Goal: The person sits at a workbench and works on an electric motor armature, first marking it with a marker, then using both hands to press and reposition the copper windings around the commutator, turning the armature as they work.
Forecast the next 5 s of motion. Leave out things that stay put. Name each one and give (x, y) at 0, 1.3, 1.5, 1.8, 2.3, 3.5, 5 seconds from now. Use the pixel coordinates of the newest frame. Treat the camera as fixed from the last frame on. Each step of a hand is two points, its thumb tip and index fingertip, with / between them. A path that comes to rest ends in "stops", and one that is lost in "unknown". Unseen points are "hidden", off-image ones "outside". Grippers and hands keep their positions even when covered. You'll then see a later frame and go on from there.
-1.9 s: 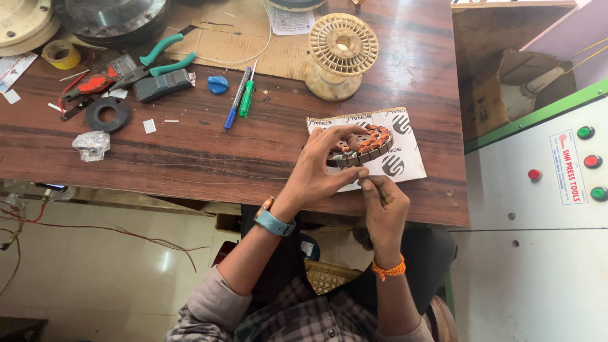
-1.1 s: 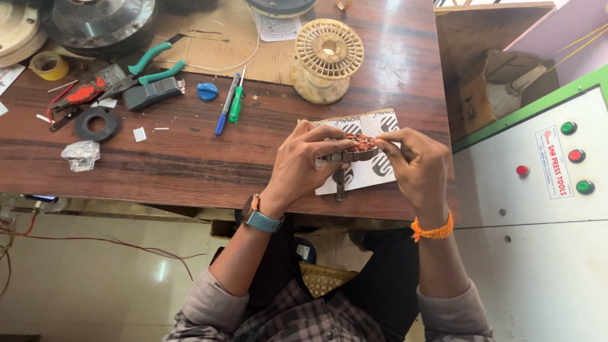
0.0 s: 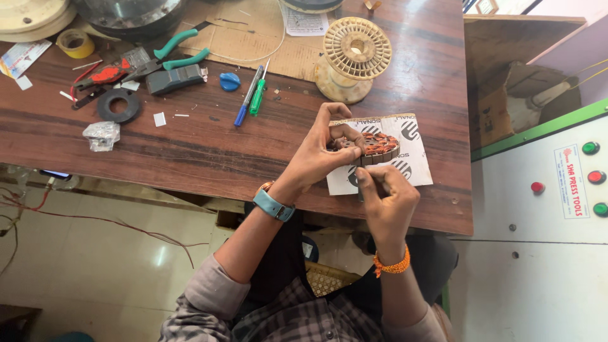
left hand: (358, 152)/(349, 117) (380, 169)/(375, 140) (368, 149)/(350, 127) (362, 153)/(344, 127) (370, 166)/(362, 138) (372, 143)/(355, 103) (372, 169)/(379, 147)
right hand: (359, 170)/(363, 174) (383, 131)/(389, 127) (377, 127)/(387, 125) (366, 159)/(372, 159) (373, 183)/(374, 189) (375, 132)/(385, 128) (393, 145)/(397, 142)

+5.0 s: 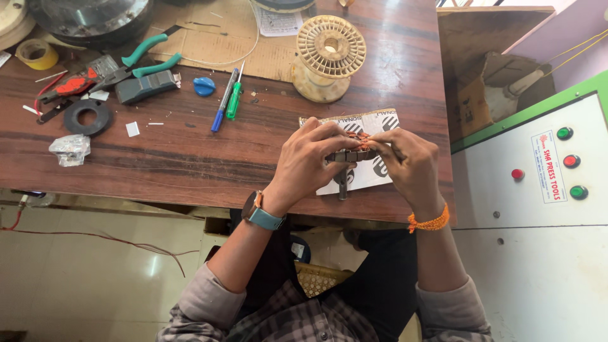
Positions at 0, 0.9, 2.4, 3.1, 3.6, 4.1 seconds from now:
left hand: (352, 167)/(358, 145) (364, 165)/(350, 145) (344, 147)/(322, 98) (353, 165)/(335, 115) (347, 162)/(359, 140) (349, 165)/(355, 140)
right hand: (372, 142)/(375, 139) (384, 166)/(386, 168) (343, 143)/(355, 142) (357, 177)/(357, 183) (373, 160)/(378, 158) (371, 138)/(380, 135)

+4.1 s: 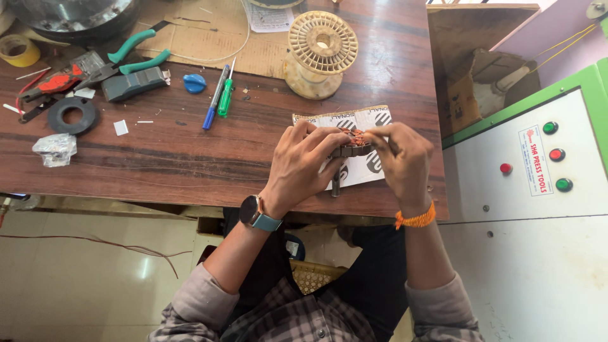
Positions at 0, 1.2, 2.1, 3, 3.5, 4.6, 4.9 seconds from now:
left hand: (342, 161)/(347, 136) (331, 150)/(322, 111) (343, 163)/(353, 137) (343, 141)/(324, 100) (332, 151)/(320, 115) (348, 156)/(352, 136) (349, 153)/(325, 97)
right hand: (363, 134)/(371, 131) (340, 172)/(340, 176) (368, 138)/(374, 133) (348, 136)/(359, 135) (338, 173)/(341, 179) (369, 134)/(375, 131) (352, 125)/(358, 120)

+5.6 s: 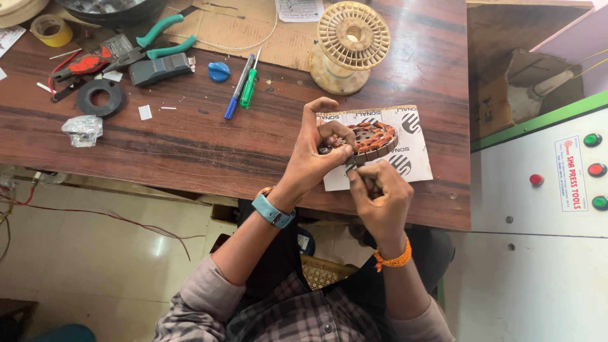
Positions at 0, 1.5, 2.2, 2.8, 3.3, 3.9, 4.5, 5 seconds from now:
left hand: (349, 150)/(335, 105) (369, 160)/(377, 138) (358, 143)/(342, 114) (371, 163)/(369, 127) (369, 158)/(379, 137) (373, 137)/(355, 91) (354, 147)/(349, 110) (373, 162)/(379, 137)
right hand: (352, 173)/(359, 176) (385, 130)/(391, 126) (369, 148)/(375, 150) (381, 176)/(381, 179) (405, 137)/(413, 135) (375, 121)/(389, 119) (356, 176)/(358, 183) (413, 161)/(416, 165)

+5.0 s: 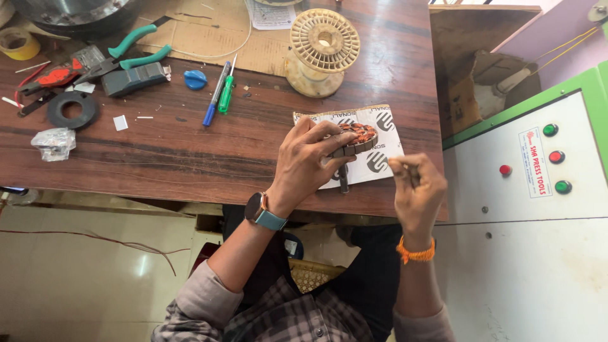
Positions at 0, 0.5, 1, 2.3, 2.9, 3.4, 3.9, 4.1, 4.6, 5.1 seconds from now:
left hand: (351, 160)/(355, 136) (359, 160)/(350, 127) (367, 157)/(354, 135) (355, 158)/(349, 136) (343, 141)/(315, 93) (353, 160)/(348, 131) (352, 161)/(357, 135) (350, 160)/(359, 135) (357, 160)/(363, 134) (352, 138)/(332, 115)
right hand: (389, 157)/(392, 161) (361, 122)/(367, 118) (396, 152)/(400, 152) (358, 112)/(365, 110) (349, 141)/(355, 139) (349, 180)/(353, 185) (383, 141)/(393, 145) (371, 131)/(382, 134) (368, 119)/(378, 120) (353, 120)/(357, 117)

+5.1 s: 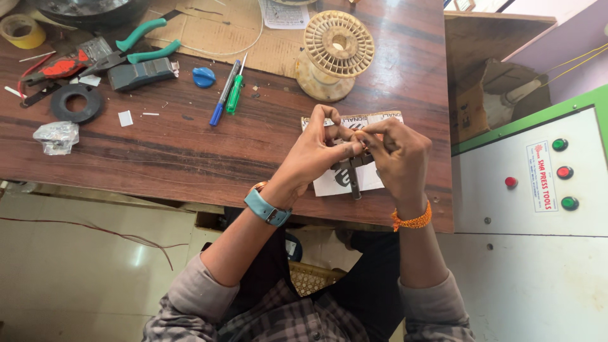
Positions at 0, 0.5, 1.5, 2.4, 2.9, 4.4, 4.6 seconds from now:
left hand: (360, 146)/(341, 122) (346, 149)/(330, 122) (362, 164)/(366, 145) (366, 155)/(350, 111) (357, 148)/(343, 105) (367, 169)/(377, 145) (367, 169)/(378, 146)
right hand: (362, 128)/(367, 126) (354, 168)/(356, 172) (400, 152)/(404, 154) (374, 127)/(382, 123) (363, 138)/(371, 136) (386, 141)/(393, 139) (389, 145)/(396, 145)

